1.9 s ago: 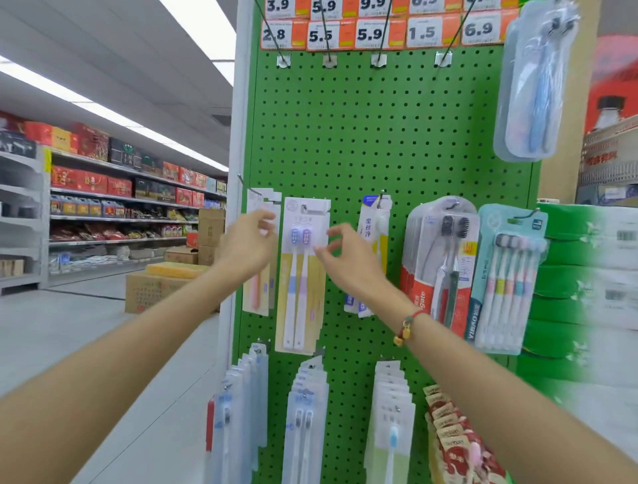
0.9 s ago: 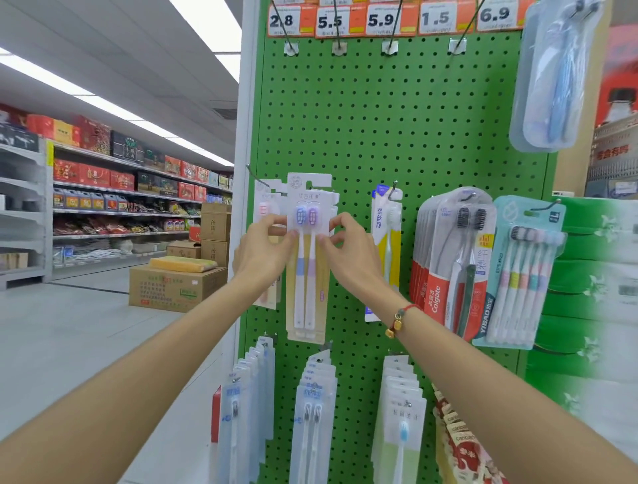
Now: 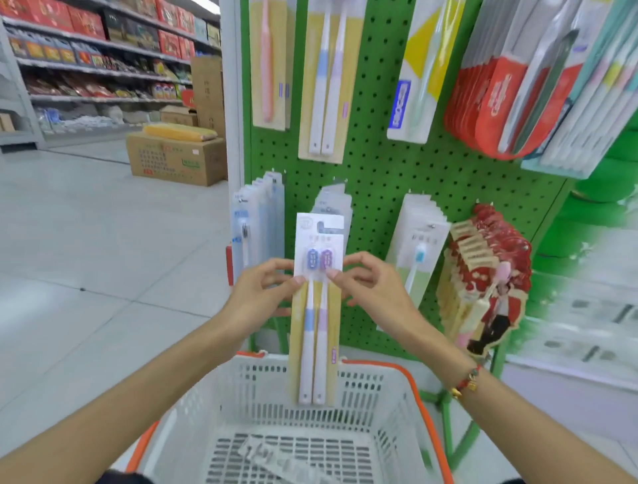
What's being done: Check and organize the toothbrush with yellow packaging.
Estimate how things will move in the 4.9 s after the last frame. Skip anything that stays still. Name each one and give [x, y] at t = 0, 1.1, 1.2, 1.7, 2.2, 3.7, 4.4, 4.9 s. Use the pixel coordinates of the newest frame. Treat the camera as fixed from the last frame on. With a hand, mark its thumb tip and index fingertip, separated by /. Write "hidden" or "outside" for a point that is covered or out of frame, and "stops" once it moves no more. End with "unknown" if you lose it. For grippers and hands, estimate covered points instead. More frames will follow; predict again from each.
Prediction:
yellow twin toothbrush pack, blue and purple heads: [317, 307] [337, 280] [337, 279] [311, 261] [302, 246] [345, 328] [297, 254] [309, 264]
left hand: [304, 276]/[305, 268] [320, 270]/[320, 256] [324, 274]/[323, 261] [295, 260]/[294, 248] [302, 269]/[302, 253] [332, 326]/[346, 313] [289, 262]/[296, 249] [304, 271]/[312, 260]
right hand: [324, 272]/[333, 270] [338, 276]/[336, 266] [340, 276]/[336, 266] [335, 314]/[326, 286] [336, 306]/[327, 274] [354, 275]/[368, 278] [337, 298]/[340, 300] [304, 328]/[322, 258]

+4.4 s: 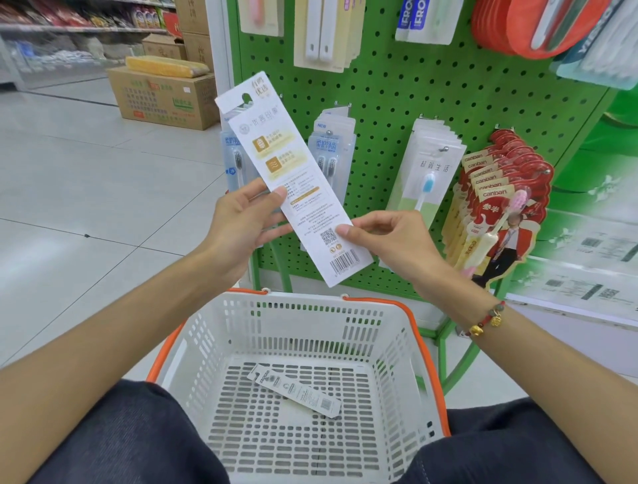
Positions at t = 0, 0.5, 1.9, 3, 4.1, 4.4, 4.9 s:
yellow twin toothbrush pack, blue and purple heads: [294, 180] [308, 191] [299, 42] outside outside outside outside
left hand: [286, 189]/[293, 174] [303, 199]/[311, 188] outside outside outside outside outside
right hand: [338, 228]/[341, 231] [303, 258]/[321, 186] [328, 42]/[314, 18] outside outside outside outside

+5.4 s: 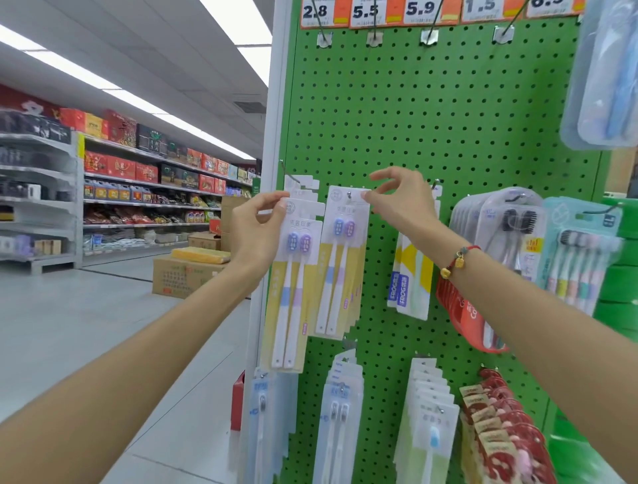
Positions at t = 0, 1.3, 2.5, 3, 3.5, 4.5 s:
yellow twin toothbrush pack, blue and purple heads: [292, 284] outside [334, 443] [337, 447] [330, 480] outside
left hand: [281, 201]/[287, 190] outside [329, 444]/[334, 431] [329, 452]/[315, 420] [324, 461]/[339, 450] [346, 474]/[357, 457]
right hand: [363, 191]/[367, 176] [362, 438]/[358, 444] outside/[342, 483] outside/[340, 471] outside/[341, 468] [361, 479]/[370, 454]

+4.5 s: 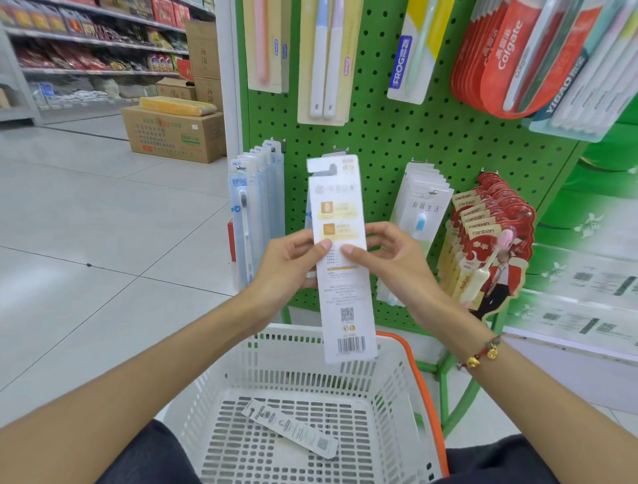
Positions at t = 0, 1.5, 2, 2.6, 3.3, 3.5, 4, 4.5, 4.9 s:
yellow twin toothbrush pack, blue and purple heads: [342, 259] [229, 74] outside outside outside outside outside outside hidden
left hand: [329, 240]/[341, 229] [211, 36]/[226, 44] outside outside outside outside outside outside outside
right hand: [344, 245]/[354, 231] [264, 133]/[254, 129] outside outside outside outside outside outside outside

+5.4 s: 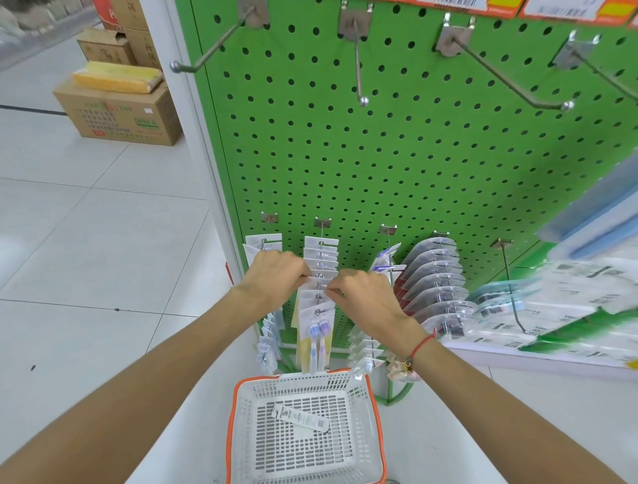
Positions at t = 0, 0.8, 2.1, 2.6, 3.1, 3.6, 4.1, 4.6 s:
yellow twin toothbrush pack, orange and grey heads: hidden [276, 322] [318, 336] [309, 345] [305, 342] [262, 346] [274, 367] [283, 392]
left hand: [312, 267]/[301, 279] [257, 292]/[261, 303] [297, 338]/[294, 303] [288, 343]/[275, 313] [284, 340]/[269, 306] [240, 311]/[265, 297] [260, 337]/[279, 320] [270, 364]/[281, 348]
right hand: [329, 282]/[337, 294] [326, 291]/[328, 296] [335, 347]/[325, 310] [354, 381]/[339, 358] [345, 387]/[335, 358] [302, 389]/[290, 367] [286, 323]/[305, 294] [308, 321]/[317, 317]

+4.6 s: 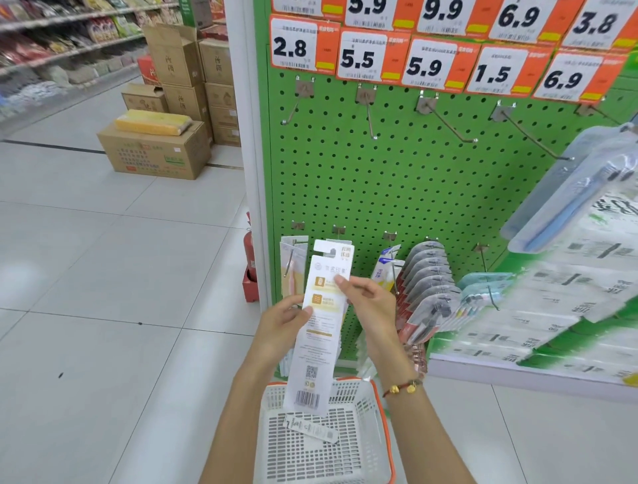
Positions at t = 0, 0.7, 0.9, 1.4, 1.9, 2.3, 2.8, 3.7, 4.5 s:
yellow twin toothbrush pack, orange and grey heads: [319, 327] [295, 301] [294, 299] [313, 286] [332, 291] [304, 273] [304, 277] hidden hidden
left hand: [310, 308]/[317, 298] [278, 295]/[280, 286] [278, 294]/[280, 287] [307, 287]/[307, 286] [296, 234]/[299, 224] [288, 223]/[288, 220] [309, 244]/[310, 241] [335, 267]/[332, 269] [335, 259]/[333, 254]
right hand: [336, 279]/[342, 279] [330, 339]/[325, 315] [332, 327]/[334, 308] [311, 334]/[322, 296] [351, 321]/[334, 314] [342, 289]/[336, 288] [341, 281]/[339, 283] [343, 278]/[338, 281] [348, 269]/[346, 274]

